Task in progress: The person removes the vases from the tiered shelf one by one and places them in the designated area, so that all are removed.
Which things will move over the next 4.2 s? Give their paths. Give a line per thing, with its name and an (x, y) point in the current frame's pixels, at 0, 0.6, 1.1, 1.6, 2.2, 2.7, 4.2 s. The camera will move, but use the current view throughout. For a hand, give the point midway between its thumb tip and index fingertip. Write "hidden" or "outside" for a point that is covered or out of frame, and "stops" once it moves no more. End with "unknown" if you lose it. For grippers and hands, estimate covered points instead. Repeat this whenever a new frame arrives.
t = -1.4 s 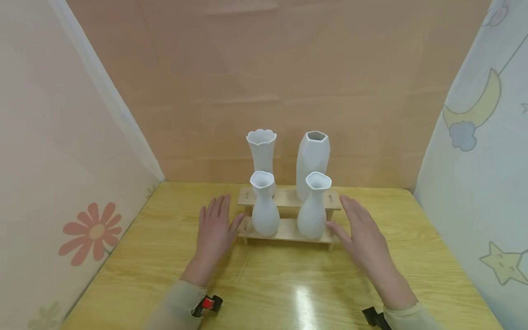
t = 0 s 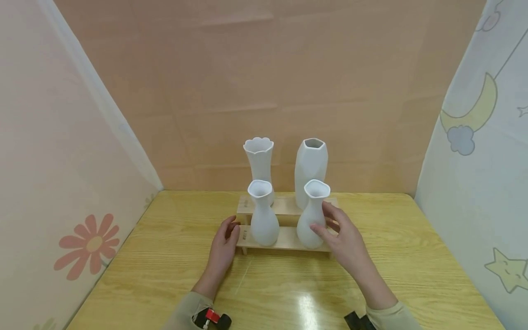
small white narrow-necked vase: (313, 218) (312, 218) (312, 218) (312, 218) (314, 218) (326, 217) (365, 198)
right hand: (320, 216) (318, 217) (315, 219) (316, 219) (318, 218) (331, 217) (374, 195)

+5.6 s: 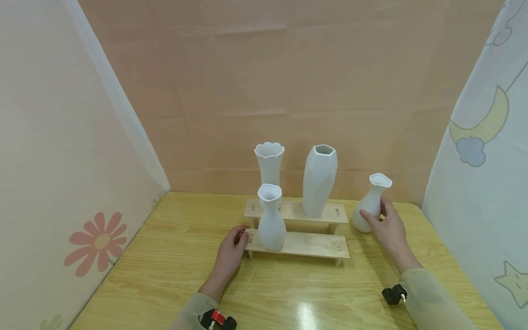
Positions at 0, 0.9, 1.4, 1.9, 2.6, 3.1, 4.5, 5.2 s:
small white narrow-necked vase: (271, 221) (271, 221) (271, 221) (271, 221) (271, 221) (271, 221) (299, 225) (348, 225)
right hand: (377, 204) (393, 203) (365, 210) (312, 222) (277, 215) (274, 212) (303, 223) (357, 222)

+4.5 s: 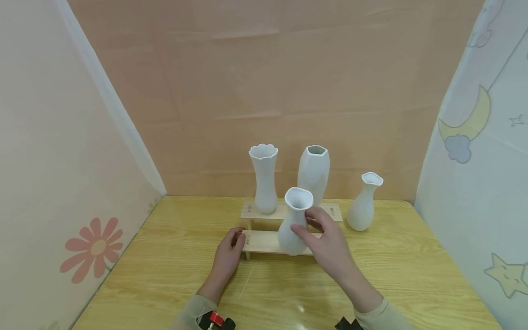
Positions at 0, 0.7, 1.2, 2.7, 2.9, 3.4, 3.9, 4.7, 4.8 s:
small white narrow-necked vase: (295, 225) (341, 224) (368, 218) (398, 208) (396, 209) (389, 208) stops
right hand: (298, 222) (349, 219) (378, 212) (413, 198) (411, 198) (402, 199) (403, 198) (415, 194) (422, 192)

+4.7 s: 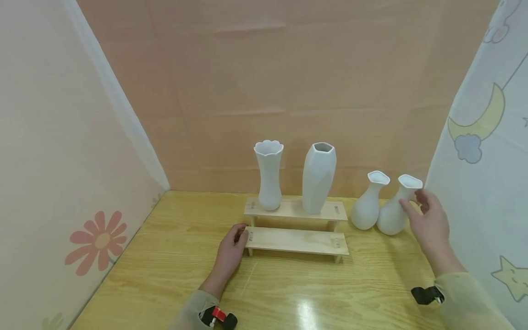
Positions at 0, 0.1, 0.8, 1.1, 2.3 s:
right hand: (421, 194) (429, 192) (377, 182) (351, 182) (329, 166)

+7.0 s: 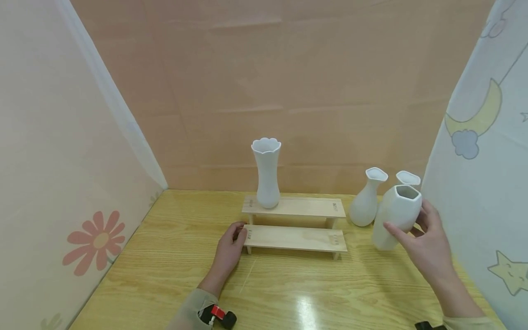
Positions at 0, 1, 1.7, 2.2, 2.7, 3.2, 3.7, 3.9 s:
tall white faceted vase: (396, 217) (381, 222) stops
right hand: (408, 210) (394, 215) (402, 210) (411, 194) (372, 189) (333, 188) (317, 180) (310, 178)

